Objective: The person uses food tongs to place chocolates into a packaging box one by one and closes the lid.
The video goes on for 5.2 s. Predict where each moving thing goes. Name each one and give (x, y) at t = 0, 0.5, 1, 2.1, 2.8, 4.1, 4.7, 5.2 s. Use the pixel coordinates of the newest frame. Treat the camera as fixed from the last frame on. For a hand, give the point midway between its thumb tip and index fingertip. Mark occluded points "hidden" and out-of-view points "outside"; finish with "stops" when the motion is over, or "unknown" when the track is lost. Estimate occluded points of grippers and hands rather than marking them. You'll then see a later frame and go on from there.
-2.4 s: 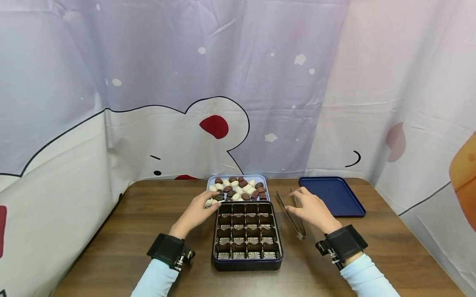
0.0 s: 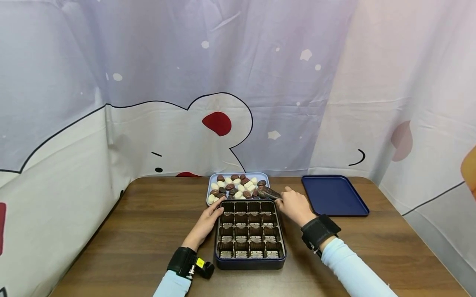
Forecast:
metal food tongs: (274, 195) (275, 193) (262, 190) (246, 199) (275, 188) (273, 188) (260, 197) (259, 205)
brown chocolate: (264, 194) (264, 193) (248, 186) (228, 211) stops
brown chocolate: hidden hidden hidden hidden hidden (262, 184) (243, 195) (241, 212)
right hand: (283, 203) (282, 202) (268, 197) (254, 204) (282, 195) (280, 196) (269, 204) (265, 210)

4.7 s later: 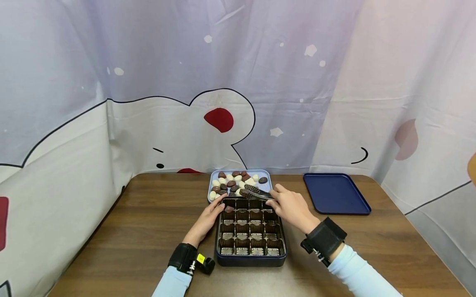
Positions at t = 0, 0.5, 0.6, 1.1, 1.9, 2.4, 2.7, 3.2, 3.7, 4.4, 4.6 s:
metal food tongs: (262, 195) (261, 203) (262, 203) (272, 188) (268, 189) (269, 187) (268, 188) (267, 189) (270, 186) (273, 202) (275, 196)
brown chocolate: (245, 192) (242, 210) stops
square brown chocolate: (256, 190) (256, 190) (256, 190) (256, 190) (256, 190) (258, 189) (258, 189) (258, 189) (256, 184) (256, 206) (256, 206)
right hand: (270, 202) (266, 208) (266, 208) (276, 193) (276, 197) (278, 195) (278, 195) (277, 195) (276, 192) (279, 206) (282, 202)

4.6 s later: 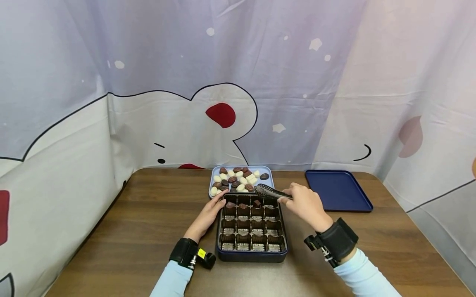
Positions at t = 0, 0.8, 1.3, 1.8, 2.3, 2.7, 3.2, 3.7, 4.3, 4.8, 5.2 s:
metal food tongs: (277, 193) (279, 190) (276, 186) (276, 188) (276, 189) (279, 185) (283, 186) (290, 196) (291, 186) (282, 179) (275, 177)
small dark chocolate: (261, 190) (261, 190) (261, 190) (261, 190) (262, 188) (262, 182) (265, 185) (269, 197) (270, 204) stops
right hand: (283, 199) (285, 194) (282, 191) (281, 191) (280, 192) (283, 190) (292, 190) (297, 198) (298, 189) (287, 181) (279, 180)

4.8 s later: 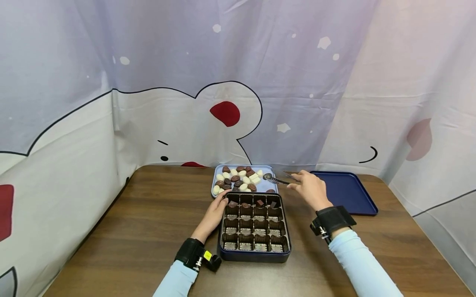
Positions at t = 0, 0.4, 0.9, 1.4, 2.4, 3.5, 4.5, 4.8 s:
metal food tongs: (286, 179) (278, 177) (276, 180) (279, 180) (251, 196) (250, 199) (272, 183) (272, 183)
oval dark chocolate: (268, 176) (268, 176) (269, 177) (268, 175) (233, 192) (231, 216) stops
right hand: (291, 181) (283, 181) (282, 185) (285, 185) (257, 200) (257, 203) (277, 187) (277, 187)

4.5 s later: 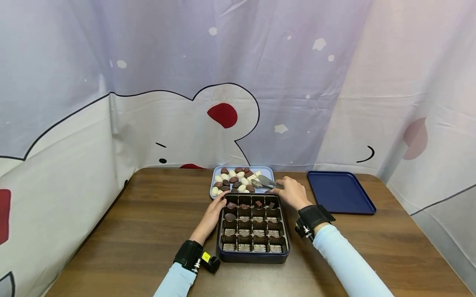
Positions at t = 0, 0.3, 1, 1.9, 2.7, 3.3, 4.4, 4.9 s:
metal food tongs: (271, 184) (270, 184) (276, 183) (262, 199) (266, 208) (268, 184) stops
square white chocolate: (254, 179) (254, 179) (261, 178) (245, 196) (245, 217) stops
right hand: (276, 187) (275, 188) (281, 187) (270, 203) (272, 212) (273, 188) (268, 192) (270, 188)

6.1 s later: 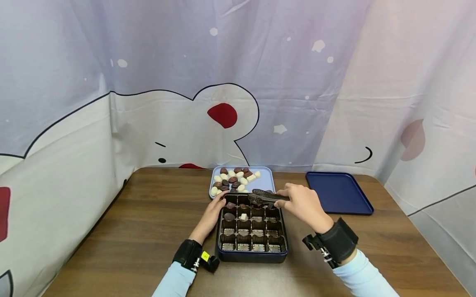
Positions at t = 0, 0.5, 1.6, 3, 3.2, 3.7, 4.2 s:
metal food tongs: (272, 198) (277, 206) (276, 176) (270, 178) (271, 178) (278, 180) (288, 184)
round brown chocolate: (254, 198) (257, 218) stops
small white chocolate: (257, 174) (257, 174) (257, 174) (257, 174) (258, 173) (263, 172) (267, 177)
right hand: (278, 201) (282, 209) (282, 179) (277, 184) (278, 185) (285, 185) (297, 189)

